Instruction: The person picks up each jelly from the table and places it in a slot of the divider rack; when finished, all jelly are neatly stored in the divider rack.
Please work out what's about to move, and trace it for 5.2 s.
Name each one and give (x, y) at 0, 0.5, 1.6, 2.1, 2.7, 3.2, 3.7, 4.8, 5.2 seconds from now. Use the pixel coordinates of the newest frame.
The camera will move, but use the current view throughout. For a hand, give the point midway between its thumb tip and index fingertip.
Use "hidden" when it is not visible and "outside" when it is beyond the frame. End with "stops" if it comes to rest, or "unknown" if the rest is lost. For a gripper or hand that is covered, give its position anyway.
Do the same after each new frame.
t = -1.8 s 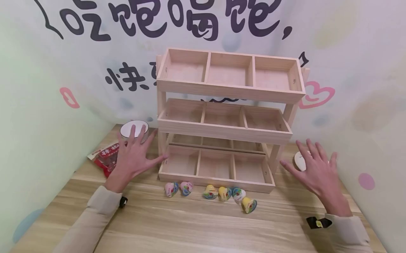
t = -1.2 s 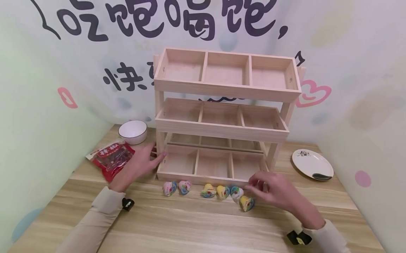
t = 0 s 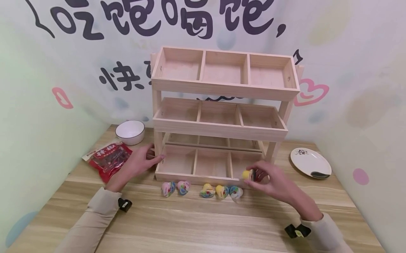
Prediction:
yellow jelly cup: (249, 175) (243, 166) (239, 167) stops
right hand: (245, 178) (238, 166) (235, 169) (234, 169) (234, 170) (232, 192) (235, 191) (233, 195) (231, 193)

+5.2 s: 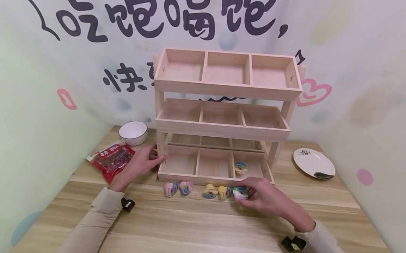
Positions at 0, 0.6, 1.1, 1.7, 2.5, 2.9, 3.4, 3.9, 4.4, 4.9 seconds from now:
white jelly cup: (240, 193) (251, 172) (254, 165) (253, 168) stops
right hand: (233, 194) (245, 173) (248, 165) (249, 167) (249, 171) (244, 168) (226, 187) (221, 192) (221, 196) (217, 192)

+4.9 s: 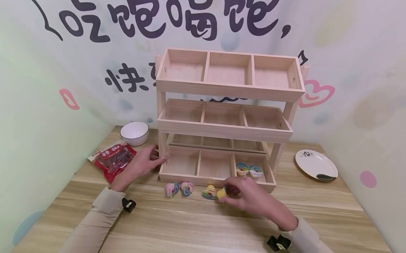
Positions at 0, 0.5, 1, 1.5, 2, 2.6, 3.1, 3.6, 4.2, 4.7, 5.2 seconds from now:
yellow jelly cup: (223, 194) (221, 177) (224, 164) (225, 166) stops
right hand: (219, 193) (217, 177) (217, 166) (218, 167) (220, 169) (221, 169) (220, 173) (209, 192) (207, 191) (205, 197) (206, 197)

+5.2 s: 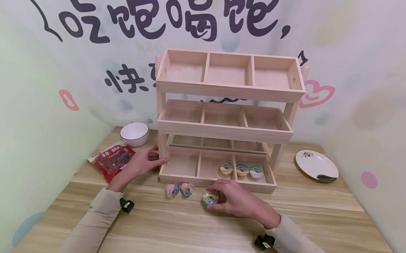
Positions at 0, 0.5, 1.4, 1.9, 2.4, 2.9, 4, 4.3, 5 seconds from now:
yellow jelly cup: (211, 198) (211, 175) (212, 168) stops
right hand: (206, 198) (207, 177) (208, 168) (210, 169) (211, 169) (209, 165) (183, 191) stops

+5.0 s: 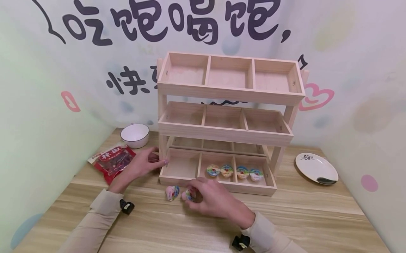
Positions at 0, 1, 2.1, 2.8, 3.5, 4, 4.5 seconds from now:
pink jelly cup: (188, 195) (192, 167) stops
right hand: (185, 195) (186, 169) (186, 170) (187, 170) (179, 176) (166, 195) (164, 197)

